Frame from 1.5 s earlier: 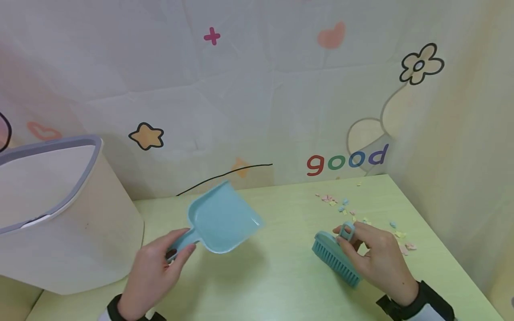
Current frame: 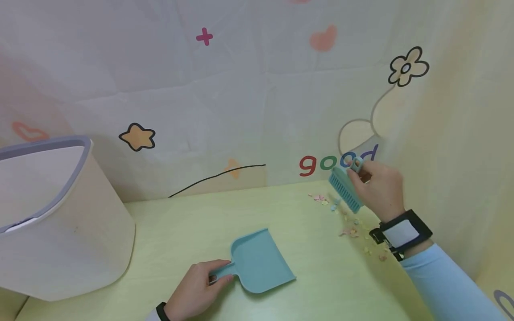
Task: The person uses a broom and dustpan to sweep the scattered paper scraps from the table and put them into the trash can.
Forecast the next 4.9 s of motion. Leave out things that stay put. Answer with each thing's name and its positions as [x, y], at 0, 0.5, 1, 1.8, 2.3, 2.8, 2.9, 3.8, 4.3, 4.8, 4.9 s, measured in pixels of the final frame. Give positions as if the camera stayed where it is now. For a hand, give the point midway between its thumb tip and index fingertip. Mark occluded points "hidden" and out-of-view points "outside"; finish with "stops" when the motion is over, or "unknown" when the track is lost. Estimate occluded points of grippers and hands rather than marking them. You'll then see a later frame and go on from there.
light blue hand brush: [345, 186] [326, 187] [310, 209] [300, 213] [326, 230] [298, 237] [292, 234] [289, 235] [291, 251] [290, 241] [292, 241]
colored paper scraps: [351, 225] [351, 225] [324, 218] [303, 239] [303, 239] [287, 239] [284, 240] [261, 256] stops
right hand: [349, 174] [328, 181] [316, 205] [309, 206] [321, 205] [296, 218] [292, 221] [294, 218] [289, 229] [294, 218] [296, 219]

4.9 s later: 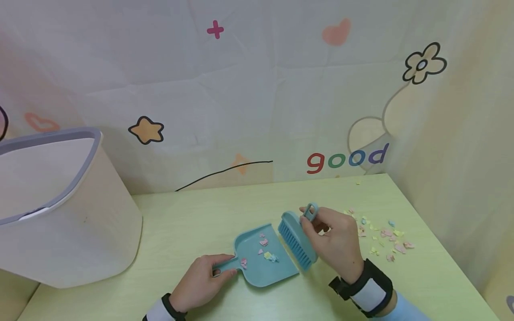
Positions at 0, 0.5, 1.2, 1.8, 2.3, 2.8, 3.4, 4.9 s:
light blue dustpan: [263, 256] [266, 262] [266, 261] [264, 257] [252, 239] [203, 191] hidden hidden
light blue hand brush: [298, 239] [288, 246] [308, 240] [331, 245] [333, 246] stops
colored paper scraps: [265, 254] [267, 258] [261, 263] [260, 259] [246, 242] [200, 196] hidden [404, 240]
left hand: [243, 257] [247, 260] [246, 260] [245, 255] [232, 242] [182, 204] unknown
right hand: [302, 217] [291, 224] [312, 217] [332, 224] [333, 224] [335, 220] stops

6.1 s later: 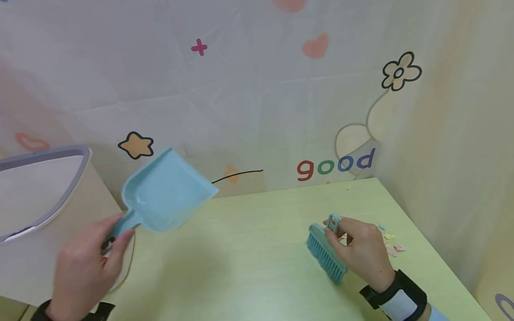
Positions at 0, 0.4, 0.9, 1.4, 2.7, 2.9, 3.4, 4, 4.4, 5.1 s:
light blue dustpan: [165, 193] [235, 231] [255, 254] [255, 258] [256, 260] stops
light blue hand brush: [326, 252] [326, 252] [327, 251] [325, 252] [343, 194] [336, 204] [316, 224] [331, 210] [338, 221] [326, 219]
colored paper scraps: [391, 244] [391, 244] [391, 244] [391, 244] [391, 244] [391, 244] [324, 241] [315, 245] stops
left hand: [142, 221] [214, 244] [235, 256] [235, 263] [237, 266] stops
right hand: [326, 224] [326, 224] [326, 223] [324, 225] [349, 195] [343, 204] [320, 215] [339, 197] [339, 206] [329, 202]

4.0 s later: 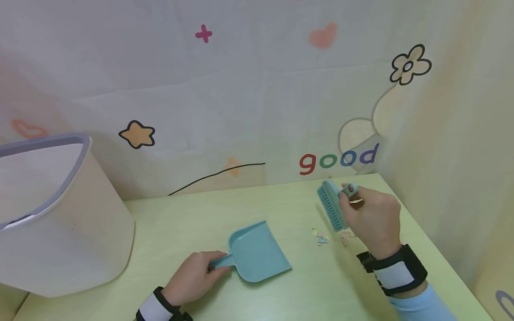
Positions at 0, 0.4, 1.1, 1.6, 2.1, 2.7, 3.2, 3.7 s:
light blue dustpan: [256, 253] [256, 253] [257, 254] [262, 258] stops
light blue hand brush: [333, 204] [340, 216] [328, 213] [319, 233] [294, 243] [308, 242] [299, 250] [293, 241]
colored paper scraps: [321, 237] [321, 237] [321, 237] [309, 243] [269, 264] [261, 264] stops
right hand: [342, 191] [341, 201] [332, 196] [317, 209] [302, 214] [307, 218] [296, 225] [301, 214]

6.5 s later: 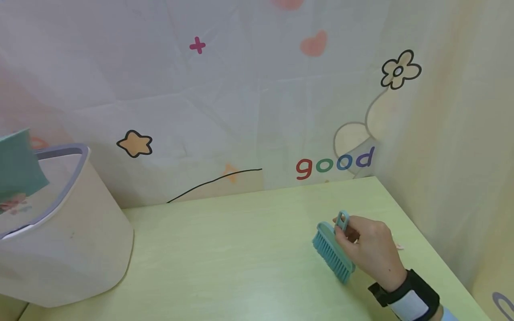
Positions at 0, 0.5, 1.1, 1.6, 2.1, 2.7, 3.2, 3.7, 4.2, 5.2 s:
light blue dustpan: hidden hidden [149, 198] [248, 252] [265, 269] [266, 272] [265, 273] [265, 273] [266, 273] [266, 277]
light blue hand brush: [334, 251] [335, 251] [335, 251] [335, 249] [335, 249] [352, 221] [384, 202] [343, 210] [317, 227] [313, 251]
right hand: [334, 222] [335, 223] [334, 223] [336, 223] [334, 223] [359, 196] [382, 190] [346, 205] [322, 222] [314, 232]

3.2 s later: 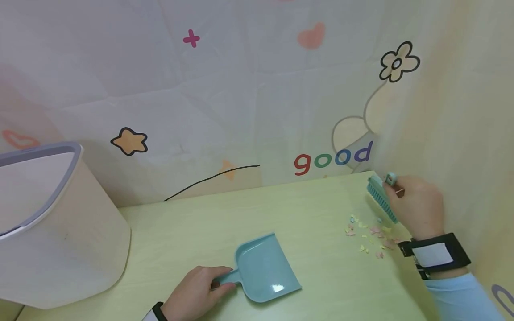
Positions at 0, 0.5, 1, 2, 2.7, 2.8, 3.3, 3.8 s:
light blue hand brush: [383, 196] [342, 205] [316, 223] [312, 247] [295, 246] [297, 245] [301, 249] [297, 236]
right hand: [381, 184] [344, 200] [320, 217] [313, 228] [307, 222] [309, 220] [305, 229] [311, 217]

